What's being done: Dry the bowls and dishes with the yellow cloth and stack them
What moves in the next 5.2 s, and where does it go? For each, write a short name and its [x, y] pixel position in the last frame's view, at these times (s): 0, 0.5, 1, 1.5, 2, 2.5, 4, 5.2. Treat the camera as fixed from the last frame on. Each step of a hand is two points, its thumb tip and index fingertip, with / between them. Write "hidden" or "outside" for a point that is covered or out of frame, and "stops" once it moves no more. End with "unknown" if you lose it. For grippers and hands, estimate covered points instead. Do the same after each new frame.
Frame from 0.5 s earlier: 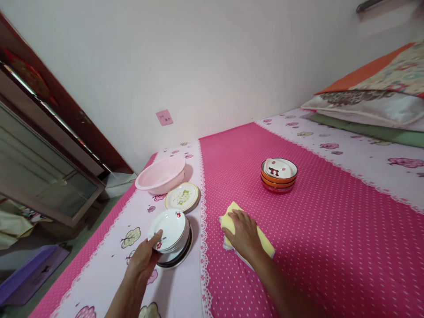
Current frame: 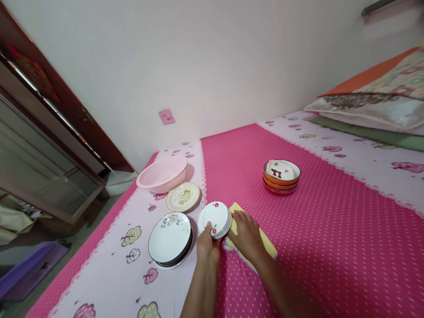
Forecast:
yellow cloth: [250, 234] [250, 234] [250, 234] [250, 234] [250, 234] [250, 234] [244, 239] [261, 223]
stack of small white plates with red flowers: [215, 219] [205, 214] [199, 213] stops
dark-rimmed white plate with brown flowers: [170, 237] [170, 237] [170, 237] [170, 237] [167, 241] [140, 235] [191, 207] [220, 215]
left hand: [210, 222]/[209, 217] [199, 213]/[200, 213] [200, 244]/[200, 238] [154, 250]/[151, 266] [156, 250]/[151, 270] [130, 251]/[132, 252] [188, 215]/[190, 207] [201, 216]/[212, 208]
right hand: [229, 226]/[231, 214] [229, 226]/[230, 215] [229, 226]/[230, 216] [229, 226]/[231, 215] [229, 227]/[230, 216] [229, 226]/[230, 215] [234, 218]/[236, 214] [262, 184]/[244, 194]

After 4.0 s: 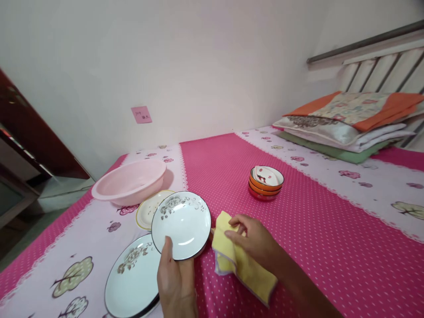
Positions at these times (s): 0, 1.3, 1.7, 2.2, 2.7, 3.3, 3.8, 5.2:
yellow cloth: [238, 258] [264, 238] [225, 243] [232, 238] [247, 245] [223, 249] [232, 240] [242, 269]
dark-rimmed white plate with brown flowers: [181, 225] [212, 236] [212, 233] [211, 233] [211, 234] [213, 228] hidden [221, 274]
left hand: [169, 234]/[170, 223] [187, 234]/[198, 222] [200, 235]/[206, 223] [204, 234]/[216, 222] [187, 236]/[193, 221] [191, 235]/[207, 230] [202, 234]/[211, 226] [214, 244]/[216, 235]
right hand: [227, 233]/[227, 227] [263, 191]/[241, 203] [215, 249]/[206, 229] [217, 229]/[210, 224] [233, 233]/[228, 236] [203, 250]/[206, 246] [217, 226]/[213, 215] [227, 238]/[231, 236]

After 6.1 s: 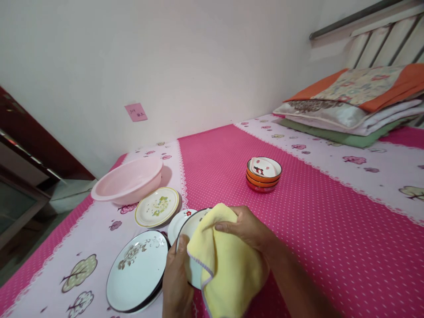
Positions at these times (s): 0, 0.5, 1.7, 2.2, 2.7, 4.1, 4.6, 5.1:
yellow cloth: [227, 260] [222, 253] [231, 250] [228, 257] [216, 245] [221, 227] [225, 226] [224, 220]
dark-rimmed white plate with brown flowers: [204, 248] [197, 235] [205, 241] [204, 257] [190, 235] [202, 226] [208, 233] [202, 229]
left hand: [186, 233]/[190, 231] [180, 232]/[179, 222] [186, 229]/[185, 225] [191, 233]/[191, 225] [167, 236]/[166, 230] [188, 227]/[191, 222] [193, 228]/[195, 223] [184, 226]/[188, 224]
right hand: [214, 227]/[211, 222] [216, 228]/[209, 221] [222, 222]/[213, 217] [221, 230]/[209, 222] [210, 223]/[201, 218] [220, 209]/[226, 189] [208, 229]/[201, 226] [226, 220]/[222, 219]

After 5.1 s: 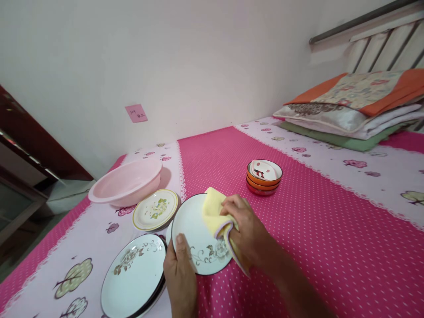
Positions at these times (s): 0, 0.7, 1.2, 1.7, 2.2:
yellow cloth: [223, 224] [250, 261] [233, 246] [228, 235] [234, 232]
dark-rimmed white plate with brown flowers: [201, 234] [226, 273] [201, 242] [197, 225] [204, 224]
left hand: [182, 230]/[186, 228] [206, 239]/[211, 232] [180, 231]/[182, 226] [181, 230]/[185, 227] [193, 235]/[191, 230]
right hand: [226, 224]/[221, 223] [220, 234]/[218, 232] [215, 217]/[212, 217] [215, 221]/[210, 218] [219, 216]/[216, 209]

